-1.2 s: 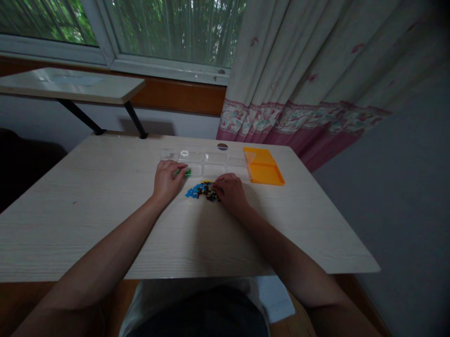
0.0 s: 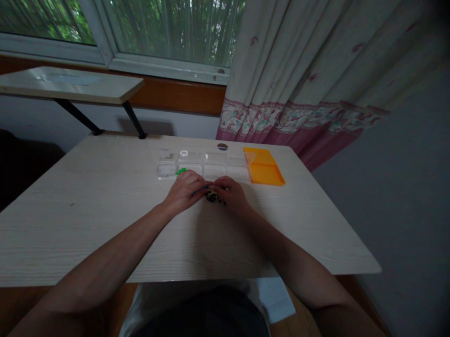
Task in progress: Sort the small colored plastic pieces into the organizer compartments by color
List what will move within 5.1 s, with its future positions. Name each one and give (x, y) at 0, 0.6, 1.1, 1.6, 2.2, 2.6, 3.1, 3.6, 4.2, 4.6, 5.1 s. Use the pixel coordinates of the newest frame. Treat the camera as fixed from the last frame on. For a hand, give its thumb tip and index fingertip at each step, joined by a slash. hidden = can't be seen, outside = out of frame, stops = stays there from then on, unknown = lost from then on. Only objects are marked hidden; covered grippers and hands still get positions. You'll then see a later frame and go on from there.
small green plastic piece: hidden hidden hidden (222, 192) (222, 192) (221, 188) (222, 186) (219, 186) (209, 188) (208, 188) hidden
left hand: (207, 192)/(212, 184) (206, 189)/(211, 184) (185, 168)/(184, 171) (181, 165)/(182, 171) (181, 166)/(181, 169) (184, 168)/(182, 167) (181, 167)/(183, 164) (201, 183)/(206, 177) (208, 192)/(212, 185) (206, 191)/(210, 186) (189, 172)/(188, 177)
right hand: (212, 186)/(212, 188) (212, 185)/(210, 188) (218, 182)/(215, 183) (223, 185)/(224, 188) (227, 190)/(224, 189) (224, 191)/(224, 191) (225, 184)/(223, 185) (220, 184)/(220, 185) (210, 189)/(210, 190) (210, 189)/(208, 189) (218, 182)/(215, 184)

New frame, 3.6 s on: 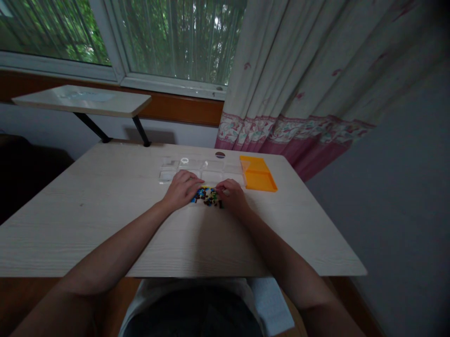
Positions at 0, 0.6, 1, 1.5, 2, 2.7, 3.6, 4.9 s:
small green plastic piece: (216, 190) (206, 192) (205, 192) hidden hidden hidden hidden hidden
left hand: (199, 187)/(204, 182) (205, 196)/(209, 189) (203, 194)/(207, 190) (188, 177)/(188, 182) (179, 173)/(178, 172) (179, 173)/(178, 174) (176, 175)/(181, 171) (194, 195)/(197, 193)
right hand: (216, 188)/(217, 189) (207, 192)/(207, 194) (207, 192)/(205, 193) (215, 186)/(212, 189) (214, 187)/(211, 190) (215, 187)/(212, 189) (215, 187)/(212, 189) (218, 196)/(217, 195)

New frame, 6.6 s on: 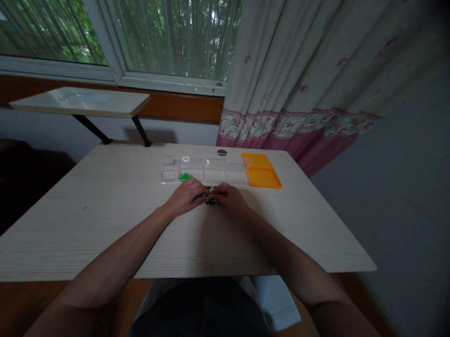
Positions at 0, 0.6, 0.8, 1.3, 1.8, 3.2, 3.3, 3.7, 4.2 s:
left hand: (208, 198)/(209, 195) (201, 190)/(200, 190) (200, 187)/(198, 187) (197, 185)/(196, 184) (195, 182)/(195, 182) (181, 174)/(181, 174) stops
right hand: (211, 195)/(210, 195) (219, 197)/(220, 196) (219, 199)/(217, 197) (221, 197)/(218, 197) (220, 197)/(216, 196) (226, 194)/(224, 194) (227, 193)/(224, 193) (228, 188)/(224, 188) (225, 188)/(224, 190)

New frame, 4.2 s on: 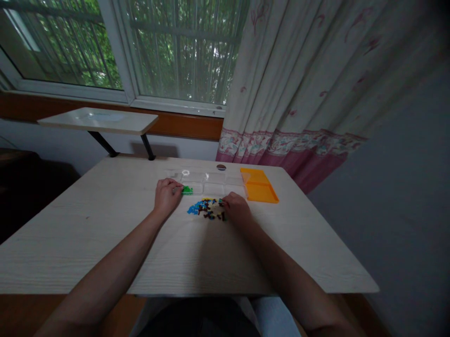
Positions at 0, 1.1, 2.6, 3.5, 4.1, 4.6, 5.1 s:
small green plastic piece: (221, 201) (208, 204) hidden hidden hidden hidden hidden
left hand: (181, 187)/(182, 187) (207, 207)/(208, 202) (193, 191)/(192, 190) (193, 191)/(192, 191) (193, 191)/(192, 191) (191, 190)/(190, 189) (182, 187)/(184, 185)
right hand: (224, 202)/(223, 204) (210, 203)/(208, 205) (206, 214)/(200, 208) (205, 211)/(200, 207) (205, 211)/(202, 206) (206, 209)/(204, 208) (211, 200)/(211, 202)

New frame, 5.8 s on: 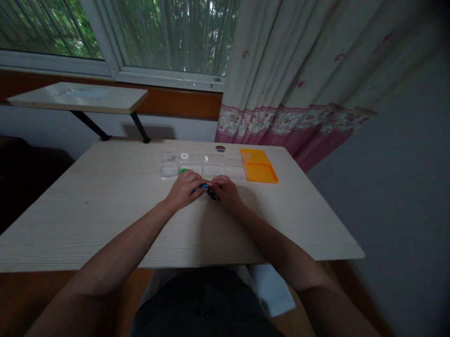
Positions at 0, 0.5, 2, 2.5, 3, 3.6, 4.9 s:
left hand: (205, 189)/(209, 183) (204, 187)/(208, 182) (183, 171)/(182, 169) (183, 171)/(182, 170) (183, 171)/(183, 169) (205, 186)/(209, 177) (205, 191)/(211, 184)
right hand: (209, 183)/(208, 185) (209, 183)/(205, 187) (217, 193)/(214, 192) (217, 197)/(212, 197) (217, 190)/(215, 192) (213, 185)/(212, 186) (210, 188)/(208, 190)

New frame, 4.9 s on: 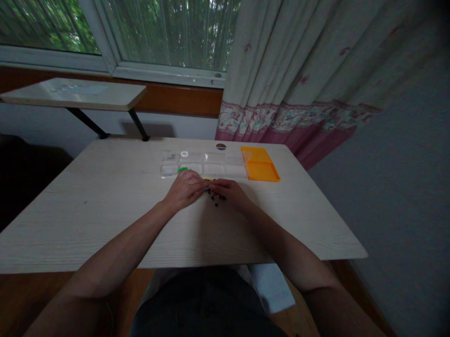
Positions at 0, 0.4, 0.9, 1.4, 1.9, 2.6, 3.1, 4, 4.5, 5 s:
left hand: (205, 190)/(212, 183) (194, 175)/(198, 176) (178, 166)/(181, 173) (180, 165)/(180, 170) (182, 167)/(183, 167) (208, 191)/(216, 183) (208, 190)/(215, 184) (187, 169)/(190, 167) stops
right hand: (211, 187)/(209, 189) (222, 189)/(221, 190) (230, 199)/(225, 199) (225, 196)/(221, 195) (223, 191)/(222, 190) (214, 186)/(212, 187) (213, 187)/(211, 189) (221, 187)/(217, 186) stops

